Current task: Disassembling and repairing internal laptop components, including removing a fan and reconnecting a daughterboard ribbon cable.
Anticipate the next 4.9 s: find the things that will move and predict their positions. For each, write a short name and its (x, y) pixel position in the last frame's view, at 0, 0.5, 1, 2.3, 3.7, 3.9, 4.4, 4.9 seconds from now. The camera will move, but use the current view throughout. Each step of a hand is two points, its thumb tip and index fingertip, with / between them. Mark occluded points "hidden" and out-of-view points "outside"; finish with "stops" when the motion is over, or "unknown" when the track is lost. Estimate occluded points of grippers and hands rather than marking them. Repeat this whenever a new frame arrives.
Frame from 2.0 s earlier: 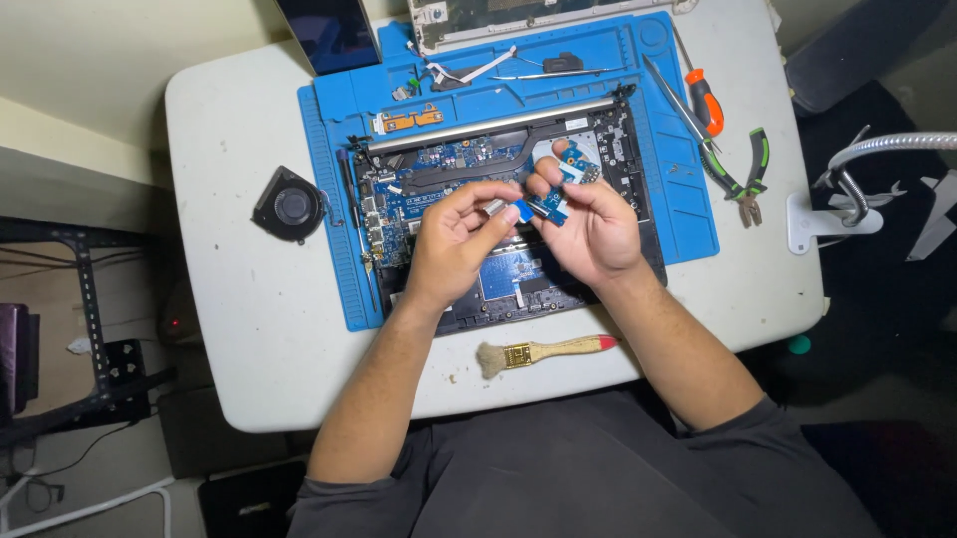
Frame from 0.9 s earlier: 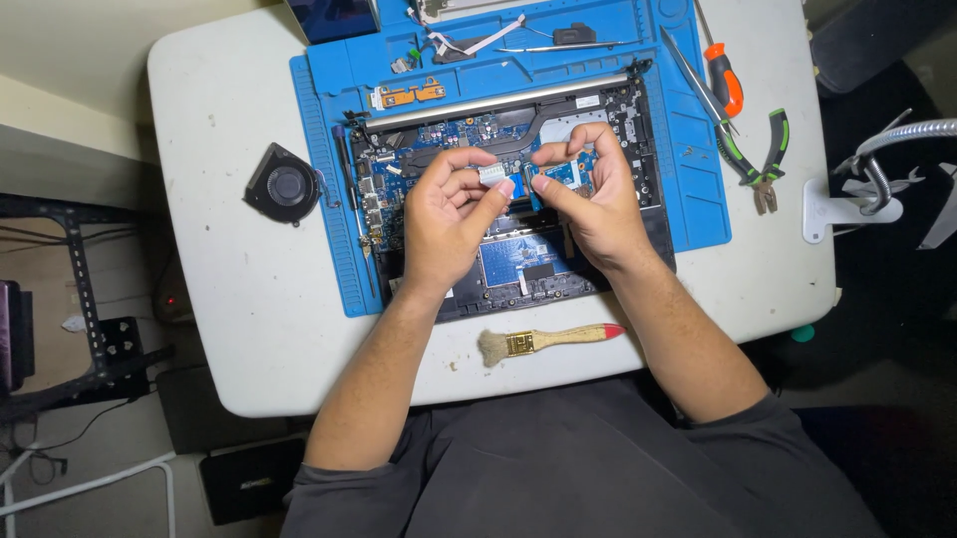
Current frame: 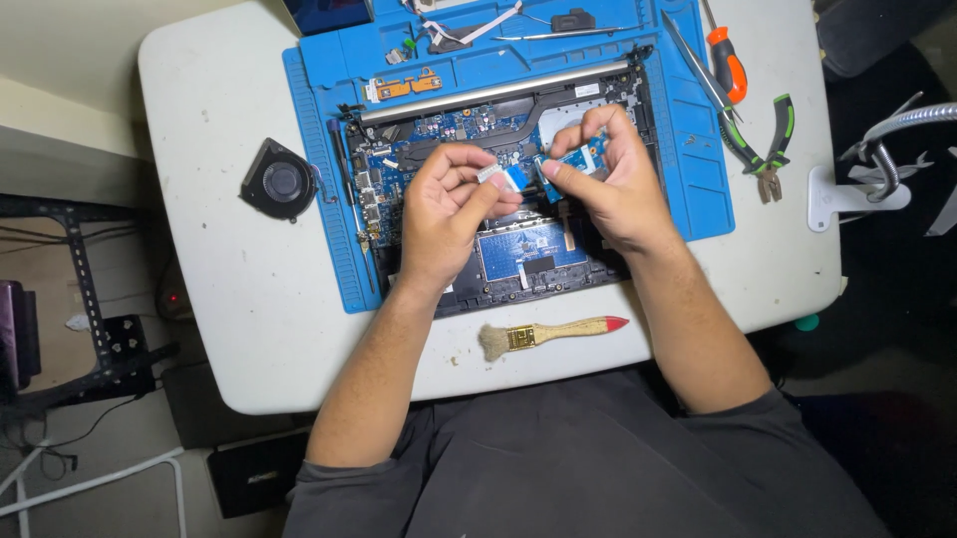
small blue daughterboard: (570, 163) (608, 151) (608, 169) (601, 174) (591, 172) (586, 165) (584, 166) (578, 172)
white ribbon cable with blue tab: (501, 176) (571, 209) (570, 215) (563, 217) (535, 208) (521, 194) (512, 176) (507, 178)
left hand: (500, 178)/(493, 163) (570, 216)/(556, 196) (566, 224)/(558, 212) (569, 220)/(543, 195) (549, 208)/(530, 184) (540, 194)/(506, 167) (527, 182)/(514, 151) (522, 184)/(511, 154)
right hand: (547, 163)/(587, 131) (579, 170)/(576, 136) (584, 193)/(581, 152) (576, 191)/(577, 158) (563, 194)/(571, 143) (557, 191)/(583, 132) (557, 175)/(589, 144) (548, 189)/(589, 147)

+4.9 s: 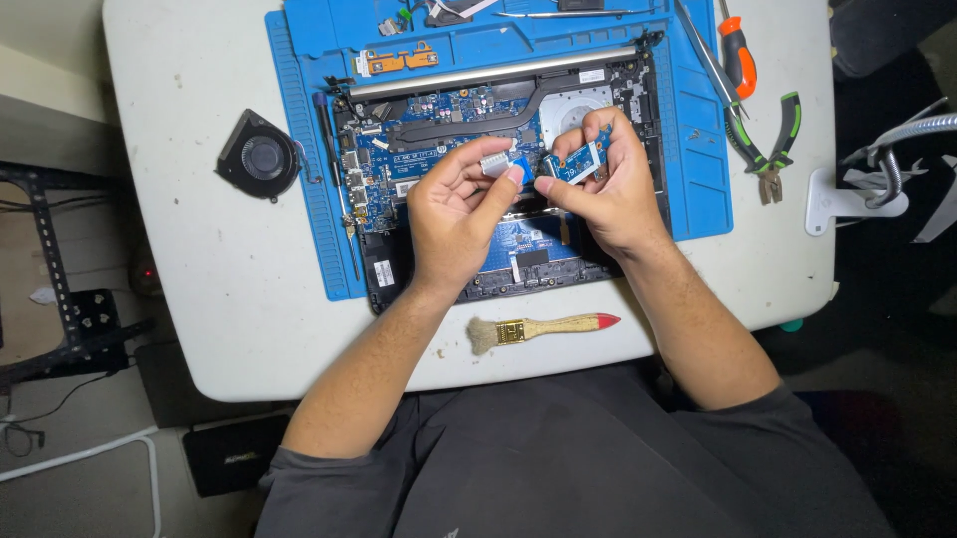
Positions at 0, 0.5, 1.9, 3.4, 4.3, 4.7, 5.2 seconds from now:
left hand: (519, 174)/(508, 141) (522, 179)/(515, 145) (521, 178)/(515, 149) (512, 181)/(507, 151) (508, 180)/(481, 146) (510, 171)/(482, 142) (502, 182)/(513, 150)
right hand: (544, 180)/(590, 137) (547, 169)/(581, 135) (542, 172)/(572, 143) (538, 173)/(575, 147) (541, 174)/(578, 151) (548, 165)/(586, 142) (561, 156)/(598, 133)

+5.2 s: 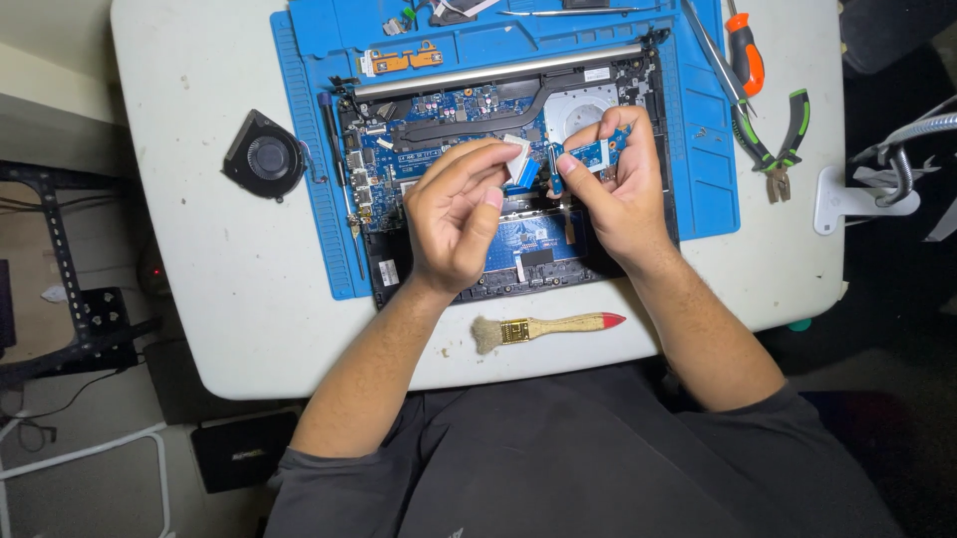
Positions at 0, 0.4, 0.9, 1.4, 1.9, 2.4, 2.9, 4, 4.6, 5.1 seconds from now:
small blue daughterboard: (588, 154) (584, 155) (582, 157) (578, 161) (576, 161) (575, 162) (576, 163) (575, 164) (569, 167) (567, 170)
white ribbon cable with blue tab: (519, 160) (514, 158) (514, 168) (515, 167) (513, 170) (512, 174) (510, 175) stops
left hand: (506, 183)/(517, 151) (512, 168)/(483, 117) (527, 172)/(513, 150) (525, 169)/(517, 149) (526, 170)/(517, 157) (523, 172)/(515, 161) (523, 175)/(516, 165) (524, 175)/(515, 165) (523, 182)/(512, 178) (523, 182)/(513, 176)
right hand: (565, 156)/(602, 133) (563, 156)/(600, 133) (561, 159)/(595, 135) (560, 165)/(591, 138) (559, 167)/(590, 140) (552, 169)/(583, 139) (555, 169)/(587, 142) (547, 174)/(587, 141) (546, 178)/(576, 149) (540, 182)/(575, 150)

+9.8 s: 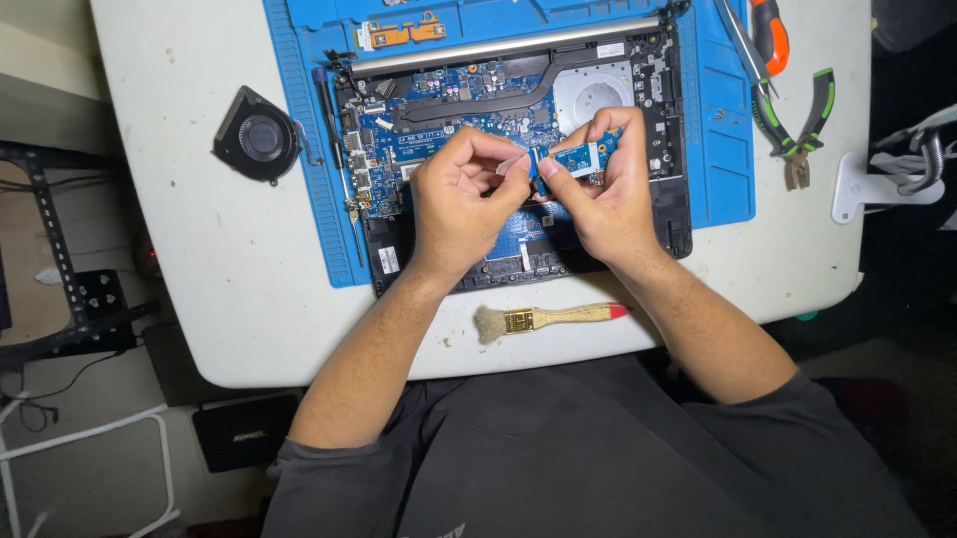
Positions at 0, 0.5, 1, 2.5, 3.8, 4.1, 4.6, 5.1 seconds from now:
small blue daughterboard: (577, 158) (579, 159) (579, 157) (617, 278) (599, 214) (609, 256) (604, 283) (603, 285)
white ribbon cable with blue tab: (517, 164) (519, 168) (523, 168) (473, 143) (457, 143) (475, 197) (589, 349) (582, 330)
left hand: (523, 163)/(519, 152) (526, 167)/(522, 154) (527, 164)/(523, 155) (488, 144)/(463, 126) (479, 140)/(463, 124) (499, 228)/(476, 212) (576, 355)/(578, 353) (564, 345)/(570, 343)
right hand: (548, 160)/(591, 132) (550, 163)/(593, 134) (555, 163)/(596, 133) (611, 319)/(599, 252) (631, 305)/(599, 166) (578, 273)/(616, 239) (598, 305)/(621, 273) (597, 296)/(619, 272)

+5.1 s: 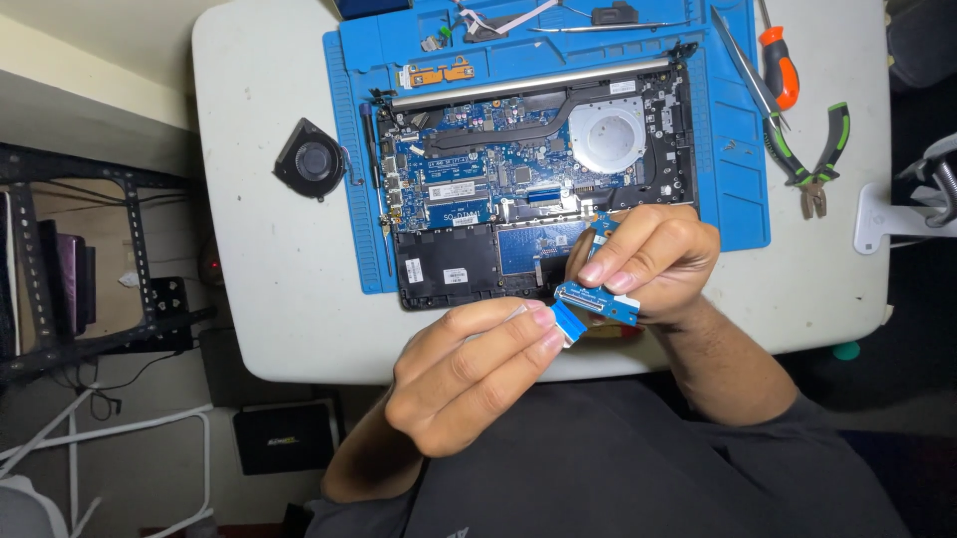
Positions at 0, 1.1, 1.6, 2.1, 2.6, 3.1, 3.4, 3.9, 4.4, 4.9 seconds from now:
small blue daughterboard: (598, 293) (588, 292) (587, 294) (586, 295) (585, 296) (585, 296) (582, 298) (581, 302) (580, 304) (579, 312)
left hand: (549, 337)/(551, 332) (549, 324)/(548, 321) (549, 326)/(548, 322) (552, 325)/(547, 321) (553, 317)/(555, 321) (556, 319)/(561, 320) (557, 313)/(566, 317) (557, 312)/(569, 315) (553, 331)/(566, 319) (551, 330)/(553, 341)
right hand: (593, 303)/(613, 282) (584, 299)/(608, 284) (582, 302)/(603, 289) (582, 301)/(603, 289) (580, 303)/(601, 290) (581, 301)/(602, 288) (578, 306)/(598, 290) (577, 302)/(598, 296) (577, 303)/(595, 296) (591, 320)/(593, 316)

